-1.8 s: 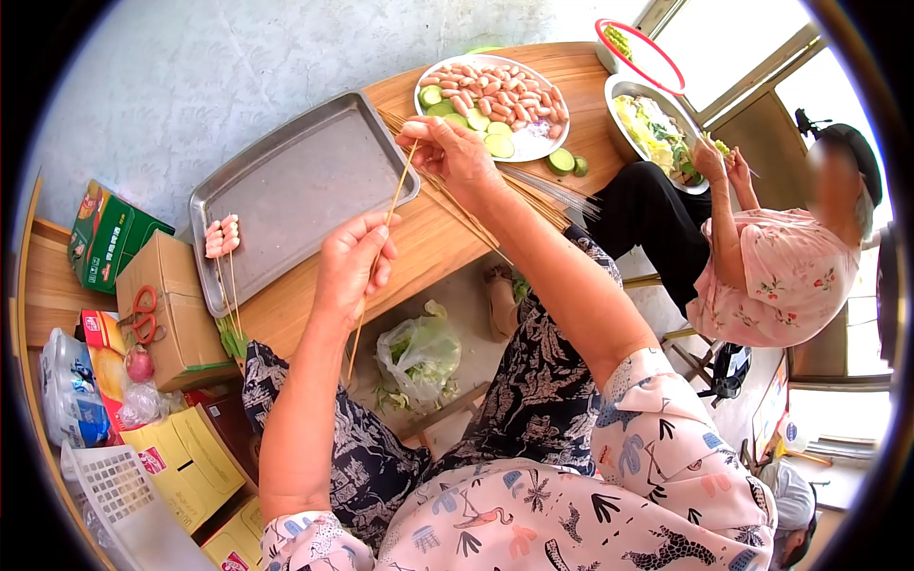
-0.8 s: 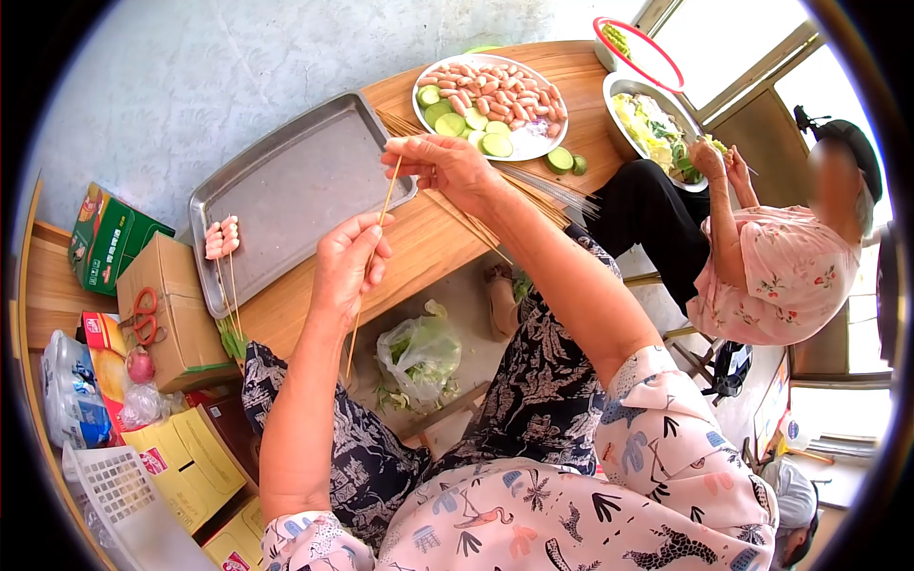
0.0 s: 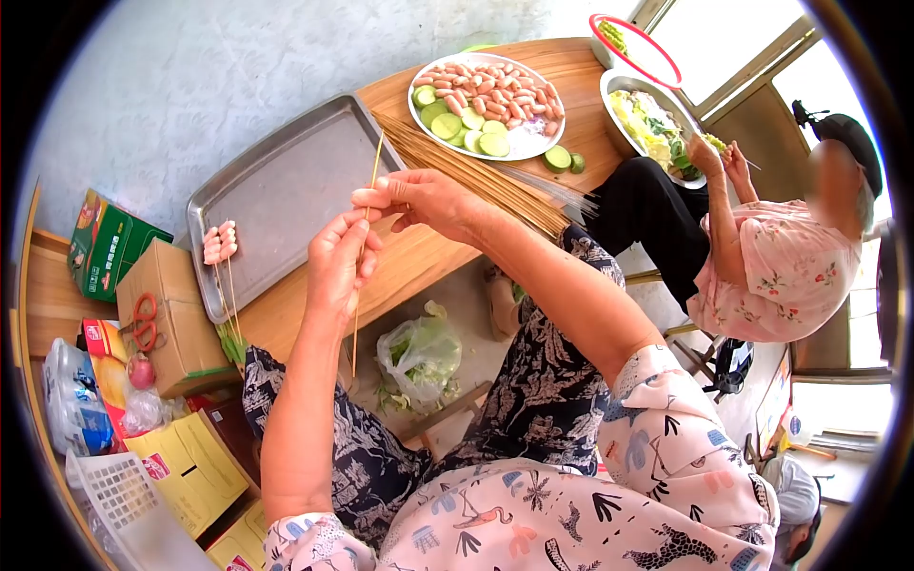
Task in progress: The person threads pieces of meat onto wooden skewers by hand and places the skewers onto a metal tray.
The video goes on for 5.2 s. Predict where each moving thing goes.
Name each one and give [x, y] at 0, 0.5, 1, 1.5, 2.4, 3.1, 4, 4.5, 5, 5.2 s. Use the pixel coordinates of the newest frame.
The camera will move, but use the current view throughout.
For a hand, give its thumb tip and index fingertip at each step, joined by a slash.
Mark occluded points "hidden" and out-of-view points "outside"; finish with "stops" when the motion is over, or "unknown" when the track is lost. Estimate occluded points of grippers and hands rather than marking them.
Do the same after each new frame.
wooden skewer: [361, 254] [358, 242] [364, 227] [362, 231] [364, 250] [361, 260] [357, 264] stops
small pink sausage: hidden hidden hidden hidden [422, 130] [410, 126] [403, 131] [399, 134] stops
right hand: [377, 184]/[369, 201] [451, 130]/[454, 124] [449, 103]/[446, 95] [466, 99]/[471, 101] [429, 134]/[418, 129] [417, 133]/[412, 121] [411, 137]/[406, 123] [411, 128]/[401, 124] [400, 140]/[392, 137] [401, 138]/[395, 138]

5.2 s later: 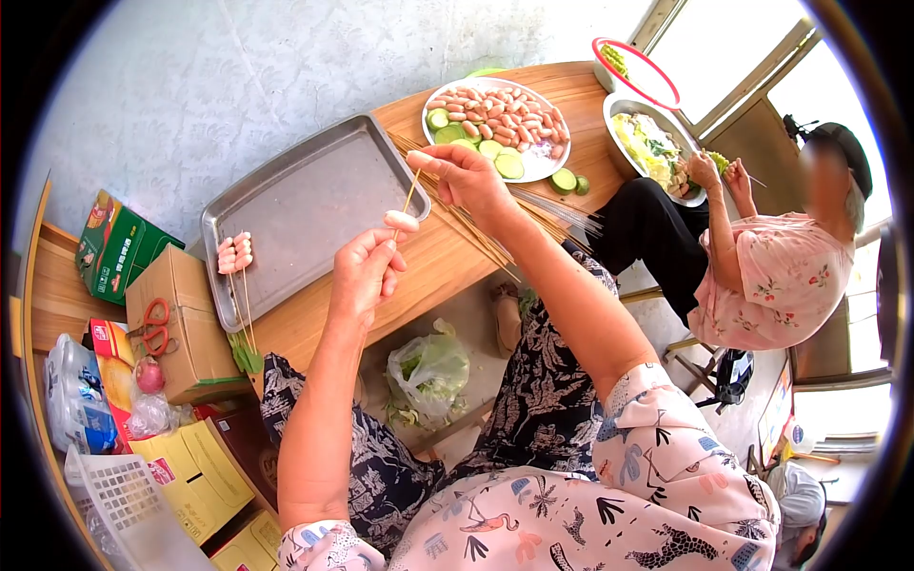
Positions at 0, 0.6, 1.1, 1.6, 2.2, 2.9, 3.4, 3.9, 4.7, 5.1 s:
small pink sausage: [421, 160] [426, 166] [407, 202] [406, 201] [415, 208] [415, 211] [415, 210] [415, 208] [410, 204] [393, 193]
small pink sausage: hidden hidden hidden [454, 179] [435, 161] [433, 162] [429, 167] [428, 169] [416, 187] [397, 177]
right hand: [426, 159]/[419, 159] [429, 161]/[424, 163] [411, 197]/[407, 203] [461, 161]/[452, 166] [451, 154]/[431, 151] [448, 156]/[429, 149] [432, 159]/[428, 148] [443, 158]/[426, 155] [425, 169]/[411, 191] [478, 154]/[474, 154]

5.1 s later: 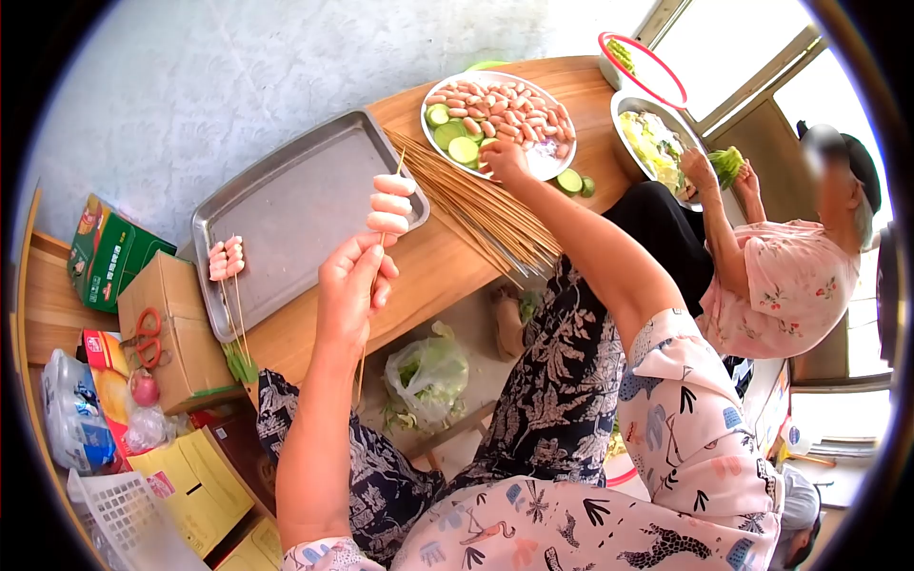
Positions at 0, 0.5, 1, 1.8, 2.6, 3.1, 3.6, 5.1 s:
wooden skewer: [373, 280] [387, 264] [382, 272] [387, 292] stops
small pink sausage: [387, 223] [401, 224] [400, 223] [412, 237] stops
small pink sausage: [390, 204] [406, 205] [404, 203] [419, 219] stops
small pink sausage: [394, 186] [411, 187] [409, 185] [427, 203] [430, 205] [429, 205] stops
small pink sausage: hidden hidden [472, 128] [447, 160] [446, 163] [442, 170] [440, 176] hidden
left hand: [378, 246]/[391, 243] [394, 245]/[406, 241] [390, 245]/[405, 242] [400, 258]/[414, 255] stops
right hand: [480, 154]/[476, 154] [471, 127]/[455, 114] [475, 122]/[471, 121] [462, 153]/[443, 162] [462, 150]/[437, 164] [450, 163]/[437, 175] [445, 170]/[429, 180] unknown

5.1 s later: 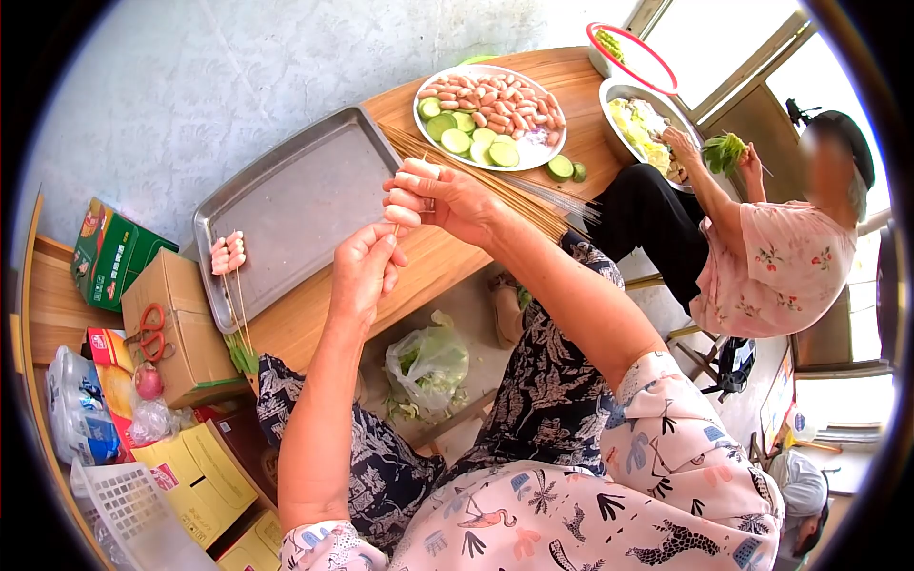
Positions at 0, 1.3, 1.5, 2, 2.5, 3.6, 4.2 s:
wooden skewer: [380, 271] [381, 265] [388, 259] [396, 258] [409, 247] [232, 297] hidden
small pink sausage: [401, 216] [399, 212] [404, 209] [424, 188] [439, 183] [226, 266] hidden
small pink sausage: [407, 200] [404, 197] [409, 191] [430, 172] [442, 168] [224, 258] [228, 256]
small pink sausage: [413, 183] [409, 180] [413, 176] [433, 158] [443, 156] [222, 248] [226, 247]
small pink sausage: hidden [416, 164] [418, 161] [437, 145] [447, 144] [221, 238] [226, 238]
left hand: [392, 236]/[404, 233] [393, 232]/[404, 231] [398, 230]/[409, 230] [412, 239]/[423, 238] [429, 236]/[437, 234] [230, 306]/[235, 302] [245, 288]/[229, 273]

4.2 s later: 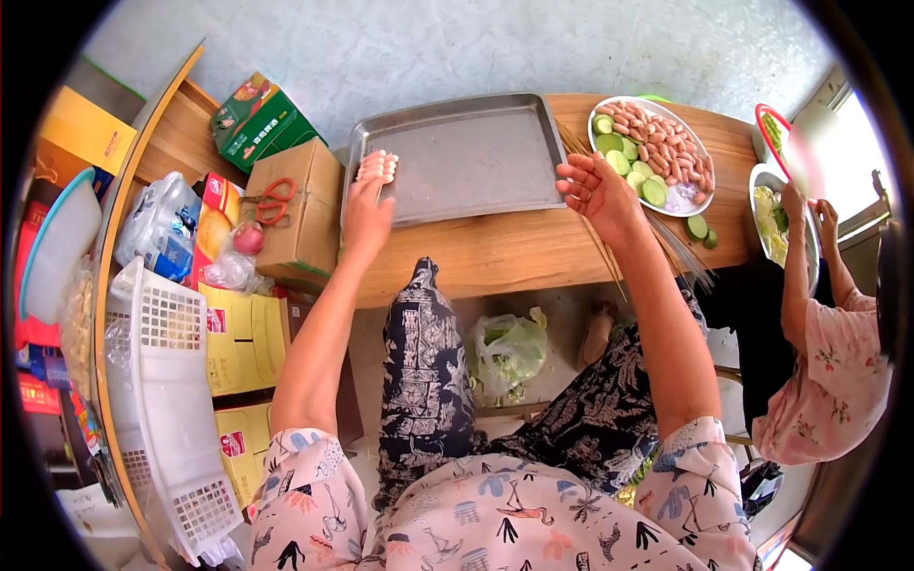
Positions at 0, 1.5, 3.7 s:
left hand: [391, 199]/[382, 181] [523, 242]/[517, 225] unknown
right hand: [597, 155]/[572, 160] [613, 199]/[614, 198] [649, 154]/[655, 153]

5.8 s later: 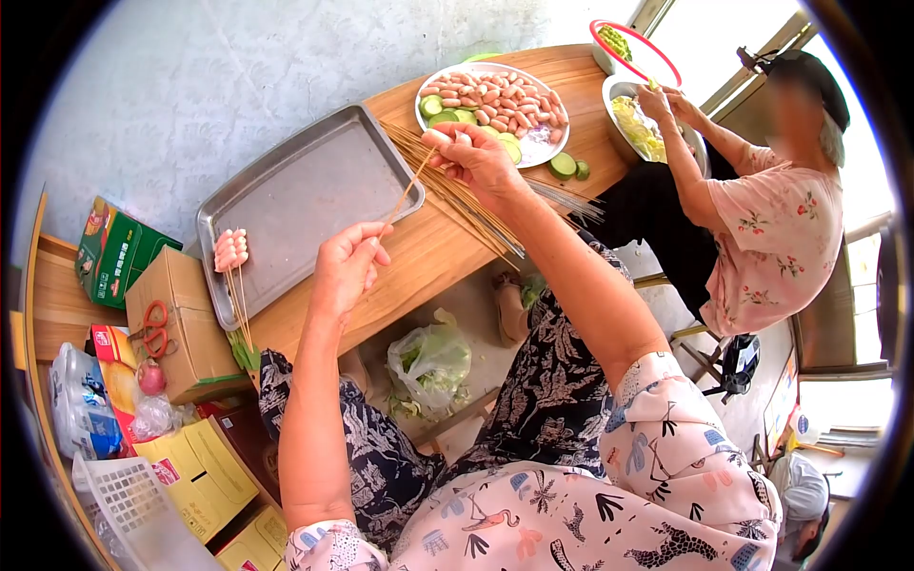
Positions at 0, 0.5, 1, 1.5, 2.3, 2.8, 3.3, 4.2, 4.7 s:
small pink sausage: [436, 138] [432, 141] [427, 147] [415, 162] [414, 202] [416, 207] [418, 210] [410, 197] hidden
small pink sausage: hidden hidden hidden hidden [464, 153] [457, 160] [456, 163] [433, 148] [423, 160]
right hand: [438, 138]/[433, 132] [445, 135]/[436, 128] [436, 146]/[435, 135] [419, 162]/[419, 156] [466, 136]/[444, 138] [462, 136]/[438, 144] [458, 137]/[434, 147] [435, 143]/[424, 161] [425, 157]/[413, 174]

